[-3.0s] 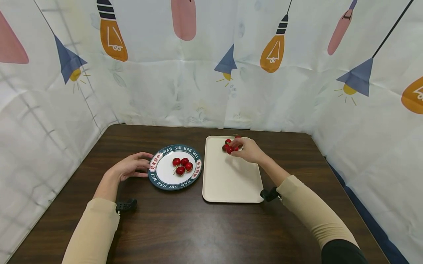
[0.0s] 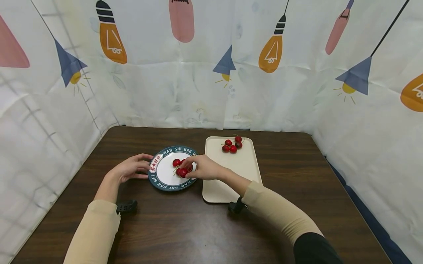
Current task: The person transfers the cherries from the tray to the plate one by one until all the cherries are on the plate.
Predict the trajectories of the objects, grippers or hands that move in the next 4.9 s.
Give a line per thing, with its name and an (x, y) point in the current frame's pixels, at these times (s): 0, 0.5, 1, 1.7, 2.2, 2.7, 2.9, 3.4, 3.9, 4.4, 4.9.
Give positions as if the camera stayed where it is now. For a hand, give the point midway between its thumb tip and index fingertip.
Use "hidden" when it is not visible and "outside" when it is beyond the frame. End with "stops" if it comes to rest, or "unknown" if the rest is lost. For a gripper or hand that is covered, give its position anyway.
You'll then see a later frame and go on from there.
red cherry: (183, 173) (172, 180) stops
red cherry: (233, 150) (233, 150) (233, 150) (233, 150) (233, 150) (233, 150) (233, 150) (233, 149) (232, 151) (226, 148) (214, 151)
right hand: (176, 175) (178, 173) (188, 168) (208, 160) (218, 154) (226, 149) (227, 148) (225, 150) (225, 151) (219, 150) (207, 152)

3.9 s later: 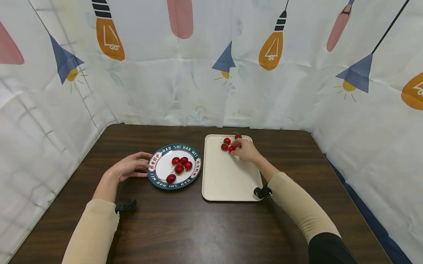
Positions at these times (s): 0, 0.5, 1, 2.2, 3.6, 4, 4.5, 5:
red cherry: (231, 149) (225, 146) (214, 149) (191, 159) stops
right hand: (225, 150) (219, 148) (206, 151) (196, 155) (224, 145) (231, 142) (237, 141) (235, 144)

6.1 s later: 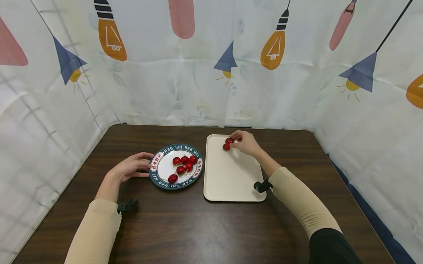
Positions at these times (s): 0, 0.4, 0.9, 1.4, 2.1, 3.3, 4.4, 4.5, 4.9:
red cherry: (231, 141) (220, 142) (210, 146) (198, 154) (183, 162) (163, 172) stops
right hand: (224, 141) (214, 142) (204, 146) (191, 154) (175, 163) (181, 158) (223, 146) (225, 144) (234, 139)

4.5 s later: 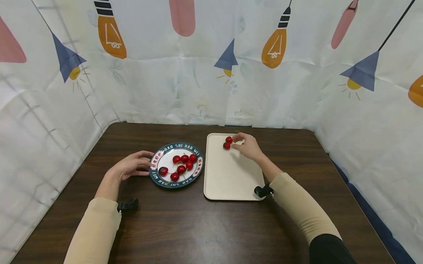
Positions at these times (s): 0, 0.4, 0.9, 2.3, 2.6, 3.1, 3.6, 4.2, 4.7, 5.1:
red cherry: (240, 137) (240, 137) (240, 136) (238, 134) (227, 136) (208, 144) (196, 148) (187, 151) stops
right hand: (226, 143) (235, 138) (235, 136) (231, 135) (221, 137) (201, 146) (189, 150) (181, 149) (192, 148) (207, 146)

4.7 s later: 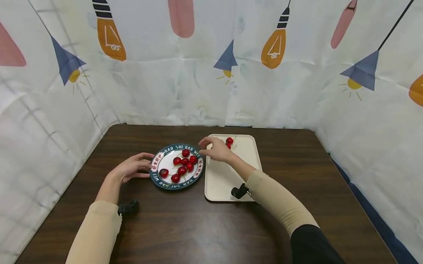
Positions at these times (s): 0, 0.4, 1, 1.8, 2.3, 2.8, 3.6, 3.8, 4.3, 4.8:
red cherry: (228, 146) (228, 146) (228, 146) (226, 148) (225, 149) (215, 149) (189, 157) (185, 159) (172, 169) (172, 169)
right hand: (193, 149) (207, 147) (222, 144) (222, 148) (220, 150) (209, 149) (182, 158) (176, 160) (169, 164) (187, 152)

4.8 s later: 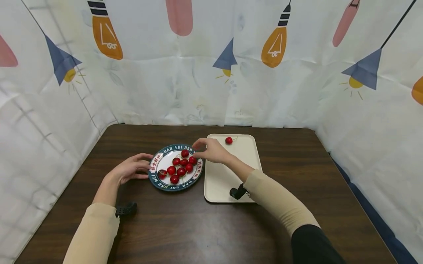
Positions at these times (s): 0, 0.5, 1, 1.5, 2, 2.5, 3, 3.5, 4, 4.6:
red cherry: (229, 141) (229, 141) (229, 141) (228, 141) (227, 141) (222, 141) (210, 142) (195, 147) (183, 152) (171, 157)
right hand: (186, 152) (208, 142) (220, 138) (222, 139) (220, 141) (215, 141) (202, 143) (186, 148) (174, 154) (161, 158)

